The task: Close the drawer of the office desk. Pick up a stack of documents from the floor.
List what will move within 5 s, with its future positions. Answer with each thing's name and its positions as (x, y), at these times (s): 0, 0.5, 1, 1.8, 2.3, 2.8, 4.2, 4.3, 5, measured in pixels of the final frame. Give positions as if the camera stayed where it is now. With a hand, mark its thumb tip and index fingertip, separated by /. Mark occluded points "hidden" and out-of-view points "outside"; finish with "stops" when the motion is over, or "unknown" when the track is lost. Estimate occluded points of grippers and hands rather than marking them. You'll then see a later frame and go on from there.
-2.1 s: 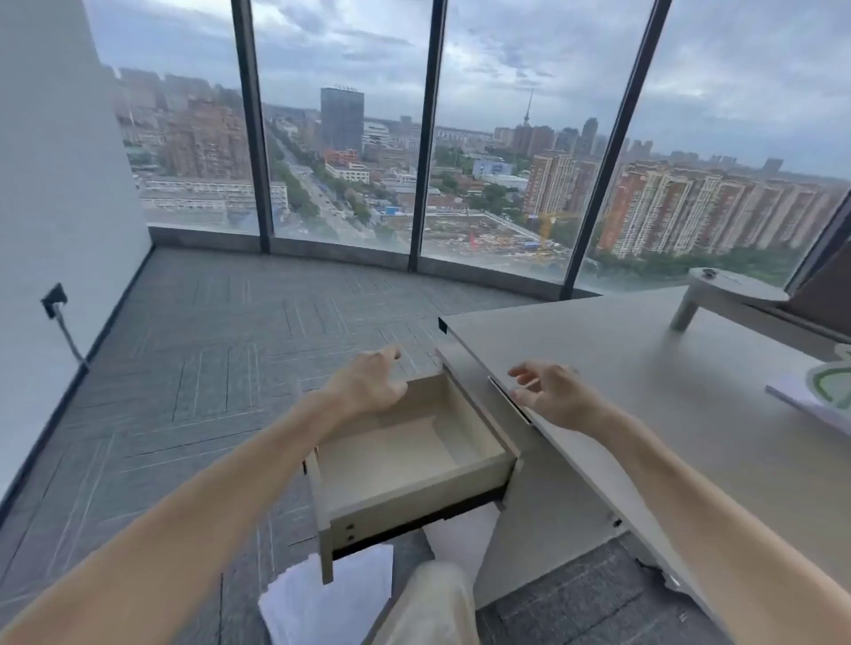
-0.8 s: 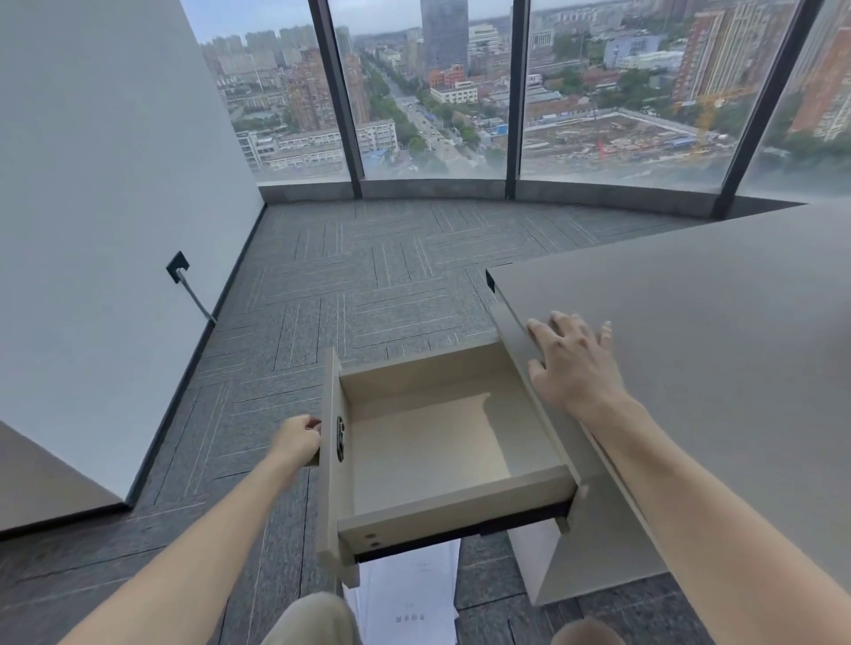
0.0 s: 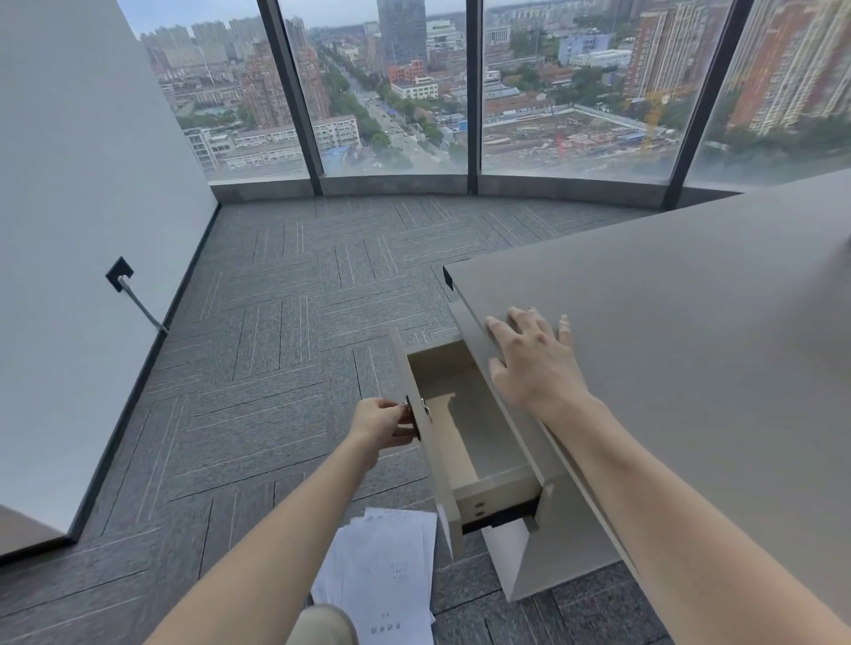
beige desk drawer: (459, 432) (487, 427) (490, 424) (493, 419) (495, 418) (495, 418) (495, 418) (495, 418) hidden
left hand: (407, 407)/(410, 413) (465, 391)/(464, 397) (483, 391)/(481, 393) (477, 392)/(481, 398) (466, 383)/(467, 403) (383, 404)/(384, 411) (271, 541)/(272, 538) (281, 549)/(280, 548) (316, 601)/(312, 606)
right hand: (496, 356)/(490, 317) (499, 352)/(489, 312) (499, 354)/(490, 313) (498, 354)/(489, 312) (500, 354)/(491, 314) (479, 390)/(491, 357) (329, 507)/(346, 504) (341, 514)/(357, 517) (408, 560)/(418, 557)

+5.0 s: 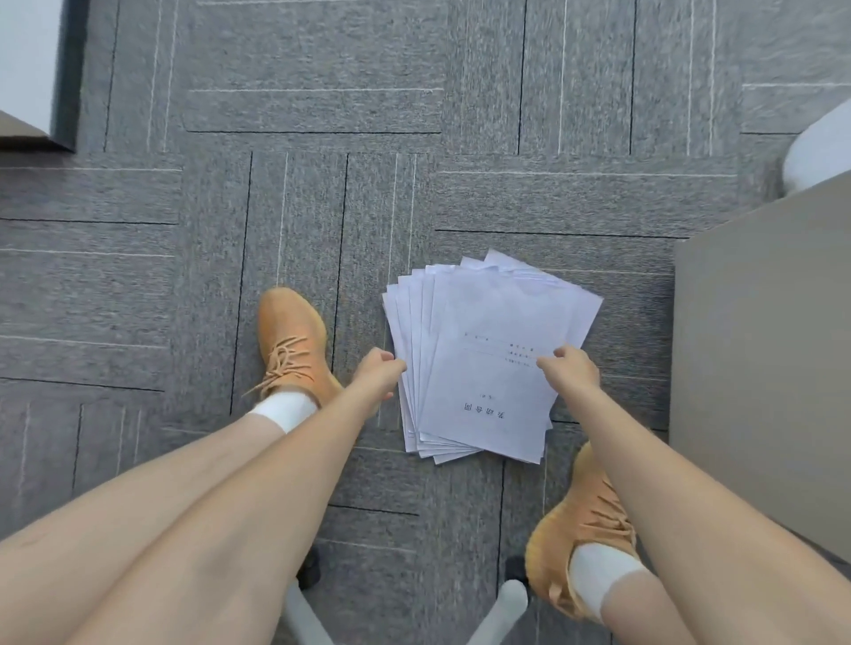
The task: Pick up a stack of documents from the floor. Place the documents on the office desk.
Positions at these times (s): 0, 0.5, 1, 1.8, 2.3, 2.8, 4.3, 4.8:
stack of white documents: (481, 359) (485, 359) (484, 360) (490, 360) (480, 371) (484, 308) hidden hidden
left hand: (401, 365)/(393, 361) (407, 362)/(390, 353) (423, 372)/(403, 352) (442, 381)/(432, 358) (438, 381)/(435, 370) (415, 320)/(415, 307) unknown
right hand: (547, 362)/(557, 355) (559, 369)/(558, 365) (546, 367)/(551, 357) (533, 387)/(562, 360) (528, 378)/(537, 370) (555, 323)/(571, 314) unknown

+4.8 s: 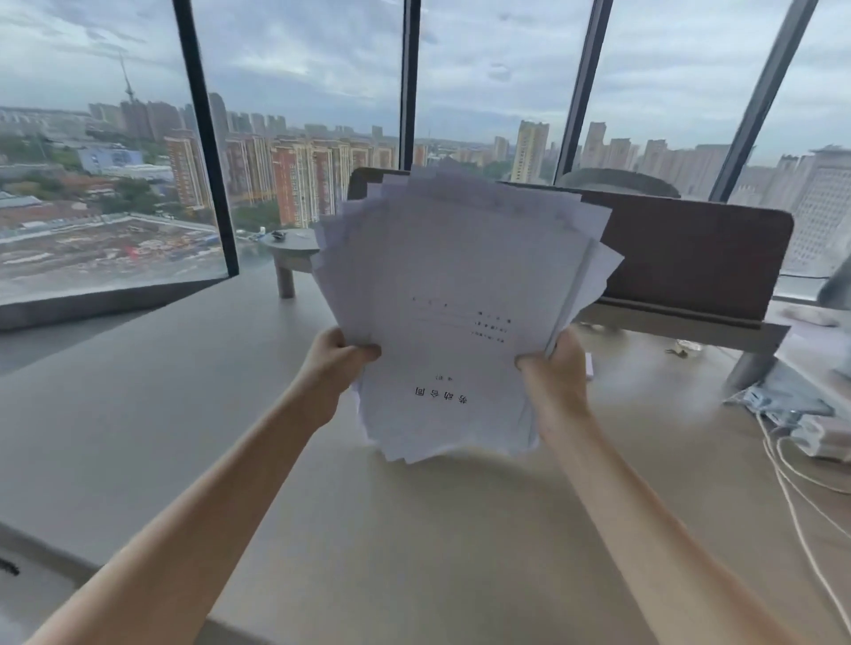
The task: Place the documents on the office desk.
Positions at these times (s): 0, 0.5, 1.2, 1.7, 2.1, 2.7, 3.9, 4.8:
stack of white documents: (456, 317) (457, 290) (464, 347) (467, 349) (465, 353) (447, 346) (279, 370) (258, 339)
left hand: (375, 360)/(380, 339) (380, 324)/(387, 309) (405, 331)/(404, 308) (413, 355)/(421, 347) (408, 364)/(417, 356) (384, 386)/(388, 379) (203, 395)/(215, 397) (194, 336)/(201, 335)
right hand: (526, 365)/(526, 331) (513, 353)/(524, 341) (524, 324)/(533, 296) (507, 348)/(520, 320) (514, 346)/(521, 326) (491, 373)/(490, 348) (341, 377)/(326, 367) (303, 340)/(304, 333)

